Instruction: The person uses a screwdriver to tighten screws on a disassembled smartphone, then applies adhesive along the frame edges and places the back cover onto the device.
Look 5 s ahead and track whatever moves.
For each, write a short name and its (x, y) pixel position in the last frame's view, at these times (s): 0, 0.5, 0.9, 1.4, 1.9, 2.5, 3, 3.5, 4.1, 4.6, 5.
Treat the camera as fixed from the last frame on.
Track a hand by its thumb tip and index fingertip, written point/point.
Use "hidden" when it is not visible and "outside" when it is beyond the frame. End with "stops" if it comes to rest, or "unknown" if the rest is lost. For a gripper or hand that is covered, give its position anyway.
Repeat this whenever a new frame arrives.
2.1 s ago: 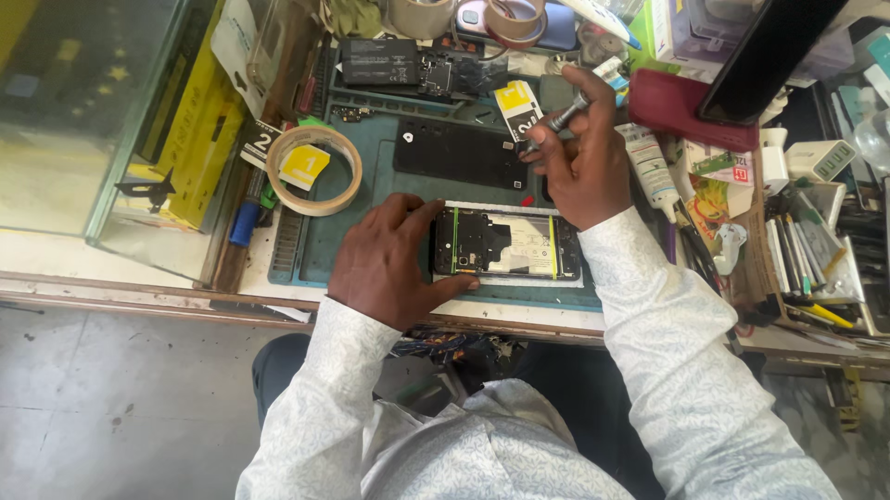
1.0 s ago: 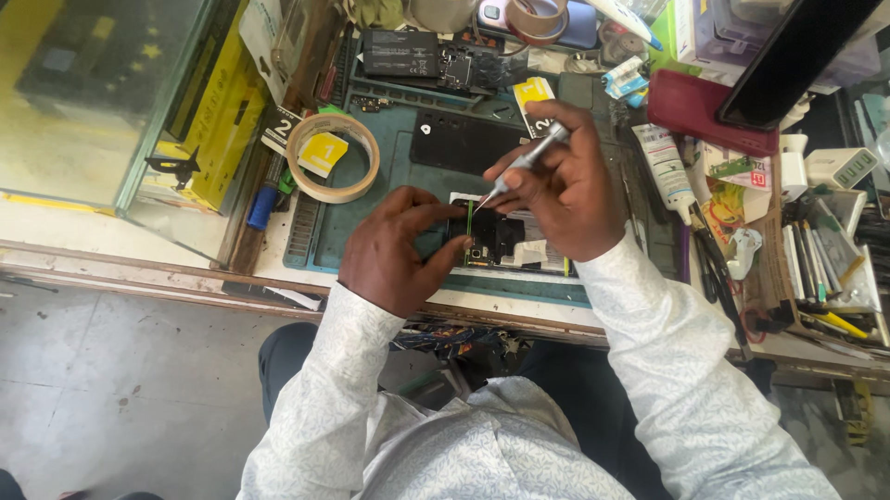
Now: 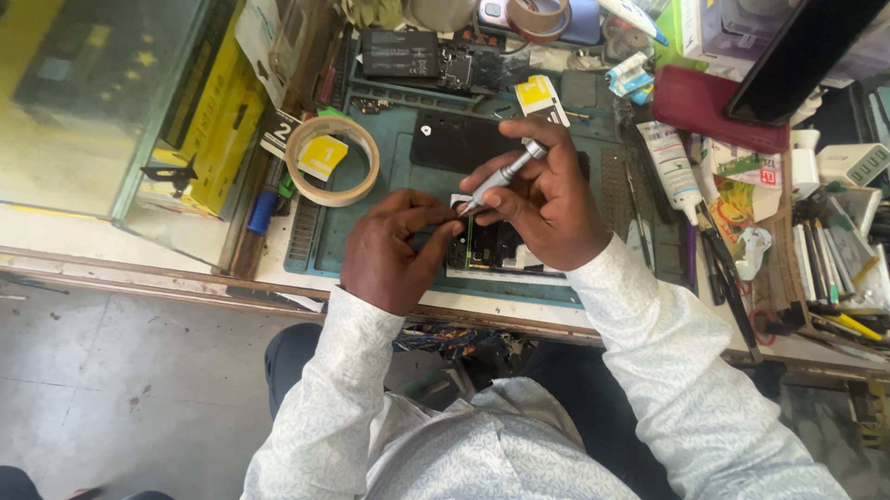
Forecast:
silver precision screwdriver: (501, 178) (508, 177) (503, 185) (498, 185) (498, 187) (488, 186) (487, 193) (484, 199) (623, 134) (749, 195) (709, 235)
opened smartphone with green rubber bands: (512, 246) (507, 238) (505, 239) (507, 241) (506, 242) (507, 239) (507, 243) (506, 251) (534, 237) (540, 234) (540, 229)
left hand: (455, 230)/(452, 214) (481, 268)/(466, 241) (482, 267)/(466, 243) (482, 266)/(465, 240) (494, 278)/(439, 211) (495, 276)/(442, 222) (497, 278)/(444, 220) (493, 276)/(443, 216) (494, 277)/(449, 211) (520, 279)/(464, 180) (519, 272)/(464, 186)
right hand: (491, 196)/(509, 128) (494, 195)/(512, 131) (489, 207)/(498, 142) (471, 208)/(481, 140) (472, 207)/(479, 143) (489, 204)/(476, 139) (477, 212)/(471, 149) (465, 211)/(468, 142) (619, 153)/(648, 66) (759, 193)/(821, 145) (701, 239)/(743, 194)

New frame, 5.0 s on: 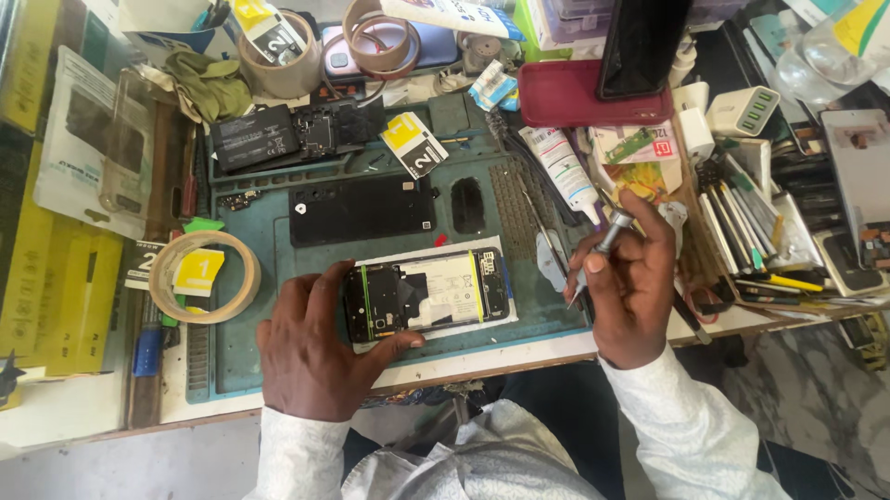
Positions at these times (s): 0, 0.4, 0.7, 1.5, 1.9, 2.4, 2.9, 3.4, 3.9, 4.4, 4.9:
silver precision screwdriver: (602, 250) (590, 248) (588, 248) (499, 285) (493, 303) (488, 297) (492, 292) (494, 293) (508, 278) (455, 169) (434, 158)
left hand: (422, 343)/(341, 268) (421, 340)/(340, 264) (421, 339)/(340, 263) (385, 362)/(338, 259) (372, 356)/(338, 266) (368, 360)/(340, 268) (361, 366)/(340, 268) (356, 363)/(339, 267) (367, 359)/(339, 268) (355, 340)/(330, 267) (329, 325)/(321, 267)
right hand: (591, 260)/(627, 194) (580, 265)/(616, 201) (575, 265)/(612, 201) (465, 303)/(457, 233) (454, 348)/(446, 236) (455, 349)/(447, 237) (457, 347)/(451, 240) (458, 347)/(451, 239) (476, 305)/(463, 228) (435, 199)/(424, 176) (412, 179)/(410, 165)

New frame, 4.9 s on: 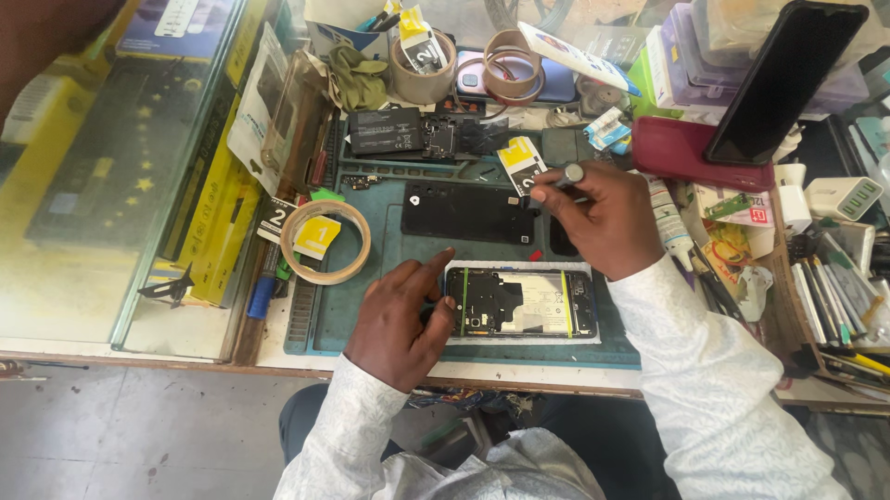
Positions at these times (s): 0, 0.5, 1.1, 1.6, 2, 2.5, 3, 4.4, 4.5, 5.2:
silver precision screwdriver: (563, 179) (528, 206) (524, 214) (537, 200) (534, 200) (535, 202) (534, 201) (498, 289) (497, 289) (480, 303)
opened smartphone with green rubber bands: (520, 303) (518, 303) (523, 301) (523, 301) (523, 301) (523, 301) (523, 301) (497, 307) stops
left hand: (443, 303)/(449, 250) (453, 276)/(447, 259) (472, 242)/(467, 232) (475, 235)/(468, 215) (486, 238)/(483, 221) (481, 232)/(483, 224) (484, 232)/(484, 222) (472, 353)/(438, 262) stops
right hand: (538, 193)/(539, 181) (531, 207)/(523, 193) (529, 217)/(512, 206) (546, 197)/(531, 187) (548, 194)/(530, 188) (544, 203)/(529, 191) (543, 210)/(531, 186) (496, 304)/(478, 260) (494, 306)/(477, 262) (476, 321)/(461, 287)

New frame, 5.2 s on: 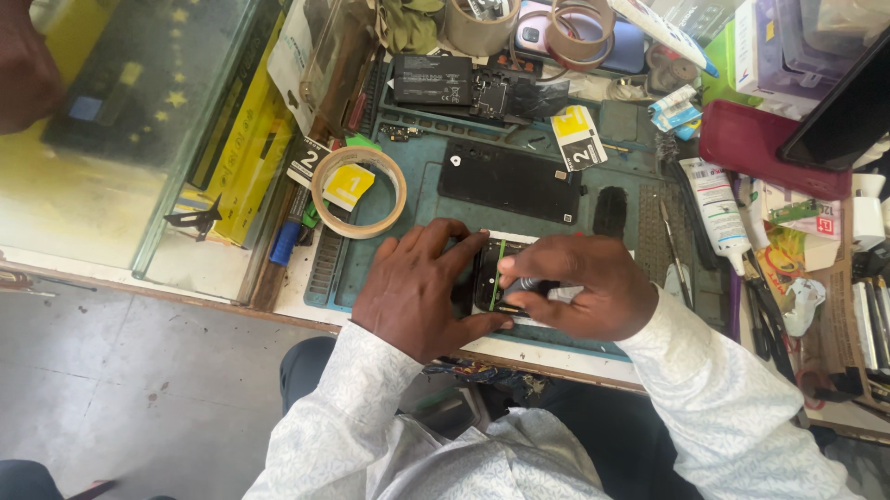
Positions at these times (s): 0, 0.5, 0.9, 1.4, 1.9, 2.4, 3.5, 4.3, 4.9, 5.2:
silver precision screwdriver: (523, 285) (518, 293) (519, 304) (518, 279) (522, 280) (590, 196) (553, 186) (543, 216) stops
opened smartphone with green rubber bands: (533, 287) (533, 288) (551, 281) (541, 288) (545, 289) (556, 286) (557, 287) (550, 288) stops
left hand: (501, 331)/(477, 232) (503, 325)/(485, 235) (499, 325)/(481, 239) (499, 328)/(478, 243) (493, 324)/(482, 238) (495, 318)/(483, 234) (497, 324)/(485, 235) (485, 265)/(483, 252) stops
right hand: (515, 303)/(508, 266) (510, 314)/(494, 268) (506, 321)/(495, 275) (498, 304)/(488, 235) (500, 308)/(501, 249) (573, 204)/(603, 135) (546, 198)/(555, 159) (538, 227)/(550, 180) stops

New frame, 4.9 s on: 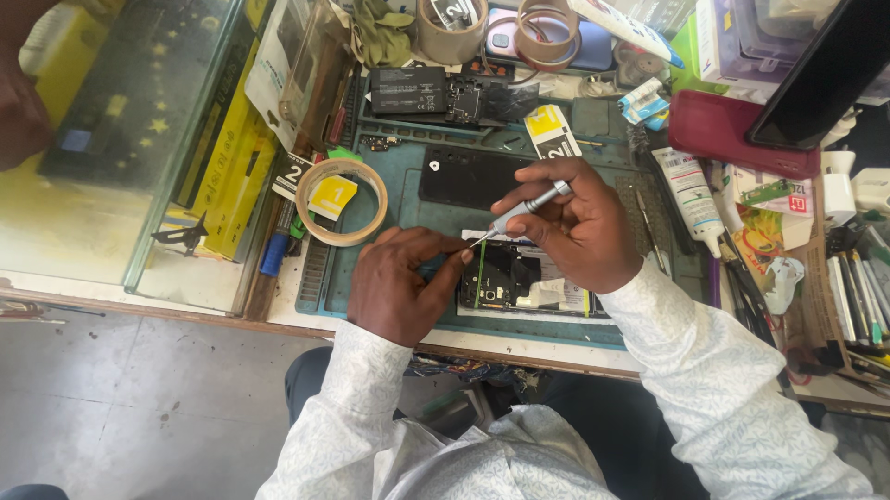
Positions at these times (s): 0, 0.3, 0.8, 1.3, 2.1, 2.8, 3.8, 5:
silver precision screwdriver: (520, 212) (517, 215) (523, 232) (508, 254) (506, 260) (512, 258) (497, 287) (642, 211)
left hand: (466, 257)/(461, 251) (465, 256)/(462, 247) (479, 302)/(469, 220) (478, 324)/(468, 233) (479, 320)/(467, 235) (478, 323)/(465, 237) (480, 318)/(467, 246) (487, 316)/(470, 234)
right hand: (517, 224)/(524, 178) (517, 228)/(523, 183) (512, 251)/(521, 182) (502, 271)/(498, 212) (494, 283)/(482, 224) (499, 278)/(496, 211) (486, 296)/(475, 238) (550, 332)/(536, 229)

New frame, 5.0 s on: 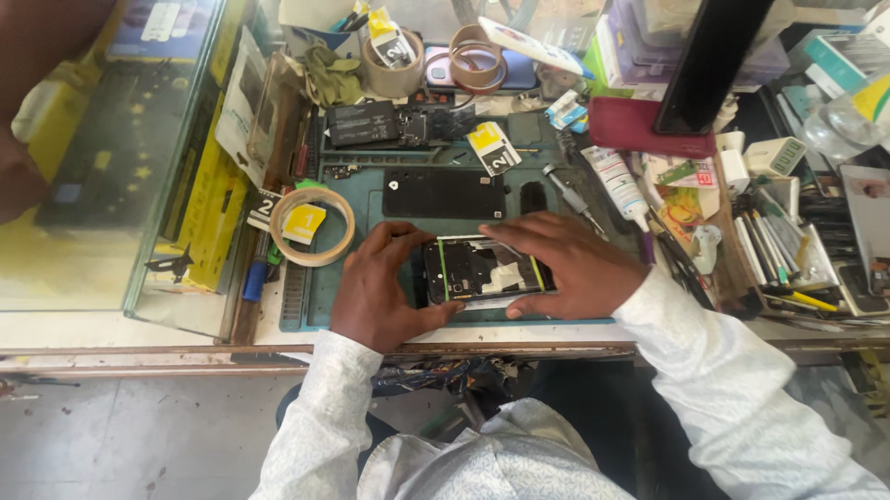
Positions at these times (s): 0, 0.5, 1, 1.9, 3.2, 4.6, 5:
opened smartphone with green rubber bands: (487, 268) (553, 234) (599, 222) (596, 225) (508, 264) stops
left hand: (454, 307)/(429, 237) (525, 320)/(449, 183) (524, 312)/(483, 226) (528, 316)/(495, 236) (450, 215)/(478, 189) (419, 214)/(482, 212) (423, 221)/(484, 217)
right hand: (513, 314)/(485, 225) (595, 259)/(522, 222) (661, 225)/(557, 194) (656, 219)/(567, 206) (550, 346)/(585, 290) (561, 319)/(590, 282) (564, 312)/(589, 295)

